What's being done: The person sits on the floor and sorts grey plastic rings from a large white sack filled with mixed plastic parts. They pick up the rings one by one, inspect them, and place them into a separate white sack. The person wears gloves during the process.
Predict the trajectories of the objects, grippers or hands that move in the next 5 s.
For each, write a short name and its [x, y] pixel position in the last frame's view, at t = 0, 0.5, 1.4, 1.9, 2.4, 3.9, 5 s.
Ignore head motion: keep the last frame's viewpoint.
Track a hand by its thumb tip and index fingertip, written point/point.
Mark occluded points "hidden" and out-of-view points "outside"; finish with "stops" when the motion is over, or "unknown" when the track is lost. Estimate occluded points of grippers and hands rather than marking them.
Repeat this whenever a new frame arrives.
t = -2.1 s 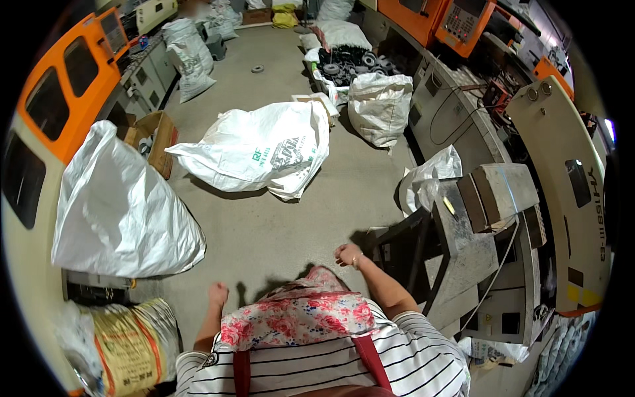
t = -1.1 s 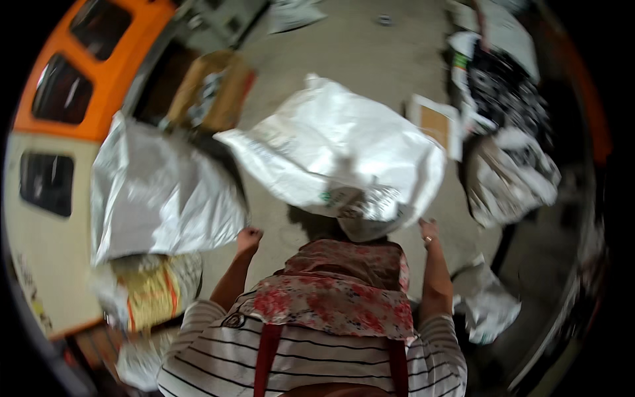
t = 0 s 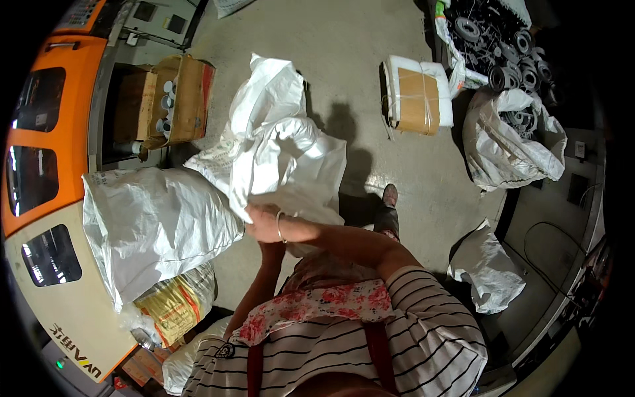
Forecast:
large white woven sack: [278, 159] [246, 136] [248, 10] outside [276, 14] outside outside
left hand: [279, 221]/[266, 206] [195, 158]/[202, 133] outside outside outside outside outside
right hand: [250, 225]/[248, 205] [269, 134]/[267, 127] outside outside outside outside outside

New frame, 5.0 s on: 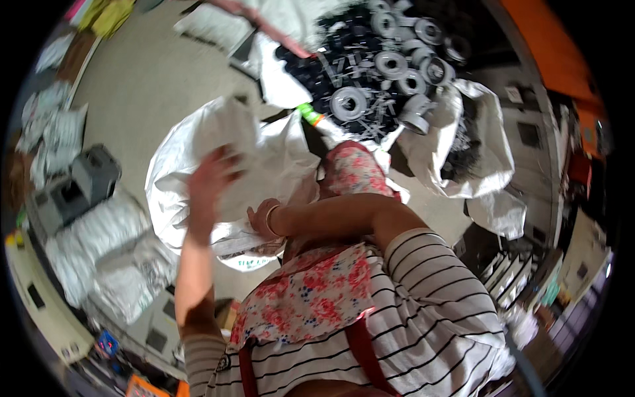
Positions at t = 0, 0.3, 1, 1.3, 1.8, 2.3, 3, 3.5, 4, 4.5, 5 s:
large white woven sack: [233, 179] [227, 207] [261, 126] [241, 147] [257, 144] [270, 142] [268, 133] [279, 125] [282, 123] [279, 119] [270, 127]
left hand: [215, 165]/[217, 152] [221, 159]/[210, 172] [202, 55]/[213, 58] [202, 49]/[212, 52] [227, 49]/[216, 53] [344, 121]/[342, 116] [234, 140]/[206, 140] [234, 142]/[216, 149] [259, 109]/[231, 113] [228, 99]/[229, 103] [241, 105]/[223, 107]
right hand: [273, 234]/[249, 210] [273, 278]/[266, 273] [343, 170]/[338, 167] [337, 133]/[324, 125] [328, 152]/[324, 153] [330, 146]/[327, 146] [340, 152]/[334, 149] [301, 77]/[295, 73] [301, 131]/[297, 120] [286, 158]/[271, 150] [360, 127]/[356, 120]

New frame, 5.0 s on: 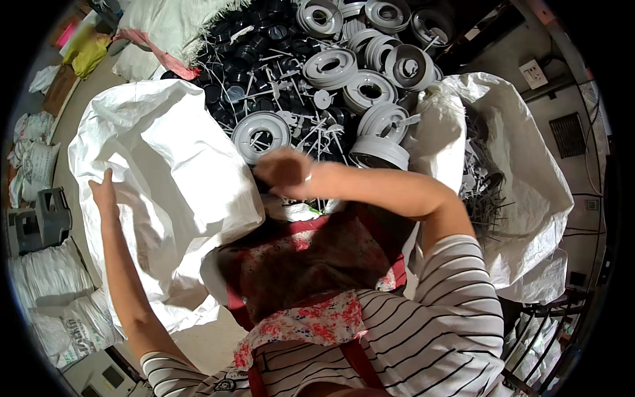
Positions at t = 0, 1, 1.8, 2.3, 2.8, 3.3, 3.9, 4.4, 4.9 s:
large white woven sack: [164, 198] [158, 217] stops
grey plastic ring: [379, 155] [316, 96] [245, 167] [221, 161] [266, 161] [275, 165] [293, 140] [289, 144] [279, 149]
left hand: [109, 170]/[100, 173] [332, 309]/[330, 300] [256, 189]/[256, 182] [220, 172]/[226, 169] [244, 176]/[260, 172] [261, 179]/[269, 179] [301, 205]/[264, 166] [265, 204]/[264, 170] [276, 210]/[267, 174]
right hand: [277, 186]/[269, 174] [348, 97]/[343, 101] [316, 158]/[316, 152] [312, 151]/[310, 144] [272, 162]/[278, 149] [289, 188]/[272, 155] [285, 157]/[275, 151] [294, 138]/[273, 146] [284, 149]/[269, 156]

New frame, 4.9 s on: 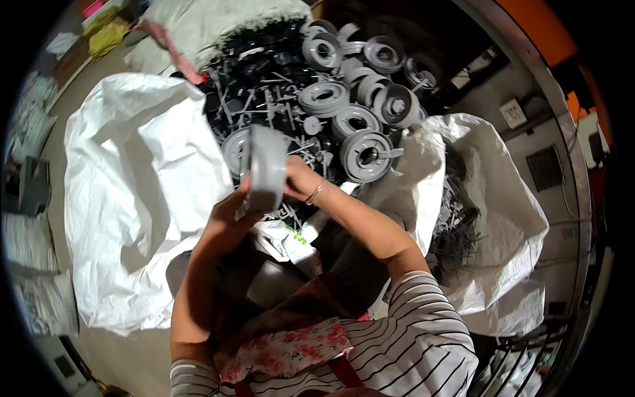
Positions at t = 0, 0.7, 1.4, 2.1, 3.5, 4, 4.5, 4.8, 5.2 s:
grey plastic ring: [265, 169] [165, 217] stops
left hand: [257, 217]/[255, 181] [197, 215]/[184, 178] [293, 346]/[292, 336] [280, 335]/[279, 329] [252, 150]/[265, 148] [290, 144]/[291, 147] [287, 152]/[291, 158] [281, 150]/[288, 153] [281, 147]/[282, 156]
right hand: [275, 160]/[259, 165] [275, 257]/[276, 252] [283, 292]/[289, 286] [283, 304]/[283, 303] [283, 147]/[285, 139] [290, 154]/[295, 149] [303, 144]/[303, 141] [292, 161]/[287, 153] [296, 169]/[298, 165]

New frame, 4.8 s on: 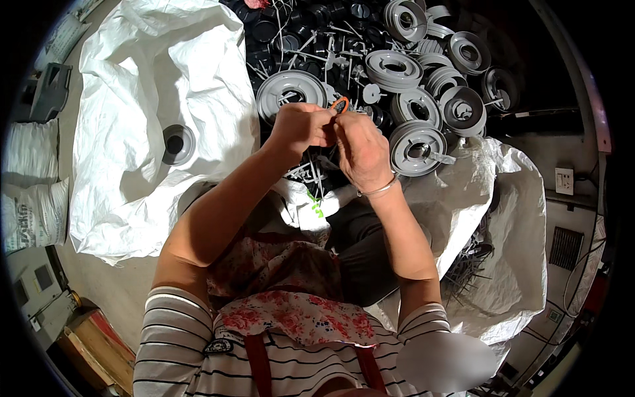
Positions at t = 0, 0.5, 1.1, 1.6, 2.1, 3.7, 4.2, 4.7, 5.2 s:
left hand: [331, 111]/[336, 116] [331, 108]/[329, 117] [344, 159]/[341, 156] [350, 160]/[346, 160] [340, 124]/[329, 112] [355, 163]/[354, 161] [335, 136]/[332, 126] [346, 168]/[348, 167] [349, 155]/[351, 142]
right hand: [341, 130]/[339, 120] [340, 138]/[344, 133] [367, 124]/[368, 109] [350, 123]/[351, 110] [358, 112]/[343, 103] [390, 89]/[360, 71] [328, 137]/[328, 140] [320, 134]/[323, 113] [392, 86]/[359, 78]

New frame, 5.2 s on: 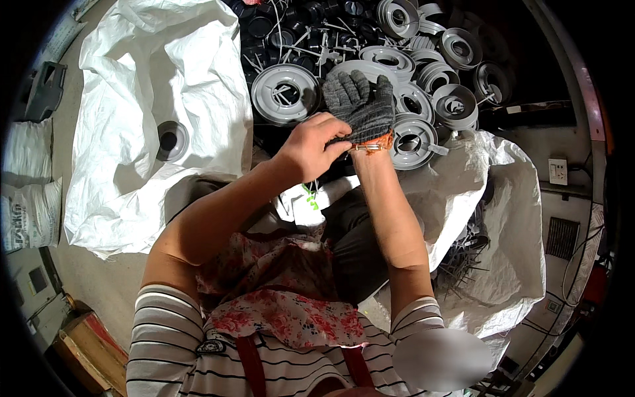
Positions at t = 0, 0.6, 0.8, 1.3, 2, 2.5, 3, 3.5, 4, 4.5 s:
grey plastic ring: [285, 94] [285, 94] [285, 94] [285, 94] [285, 94] [298, 70] [257, 53] [285, 89] [303, 104] [309, 101]
black plastic cap: hidden hidden hidden hidden hidden hidden hidden [307, 87] [315, 109] [329, 101]
left hand: [343, 144]/[345, 131] [340, 136]/[348, 140] [344, 135]/[355, 141] [330, 142]/[331, 146] [353, 168]/[347, 171] [267, 69]/[271, 69] [245, 59]/[255, 52] [283, 79]/[293, 77] [302, 102]/[305, 106] [313, 114]/[304, 111]
right hand: [385, 78]/[353, 71] [400, 75]/[365, 53] [381, 84]/[335, 68] [330, 91]/[321, 78] [319, 99]/[319, 100] [297, 92]/[304, 69] [295, 129]/[296, 118] [308, 107]/[322, 95] [306, 129]/[319, 85] [310, 121]/[323, 91]

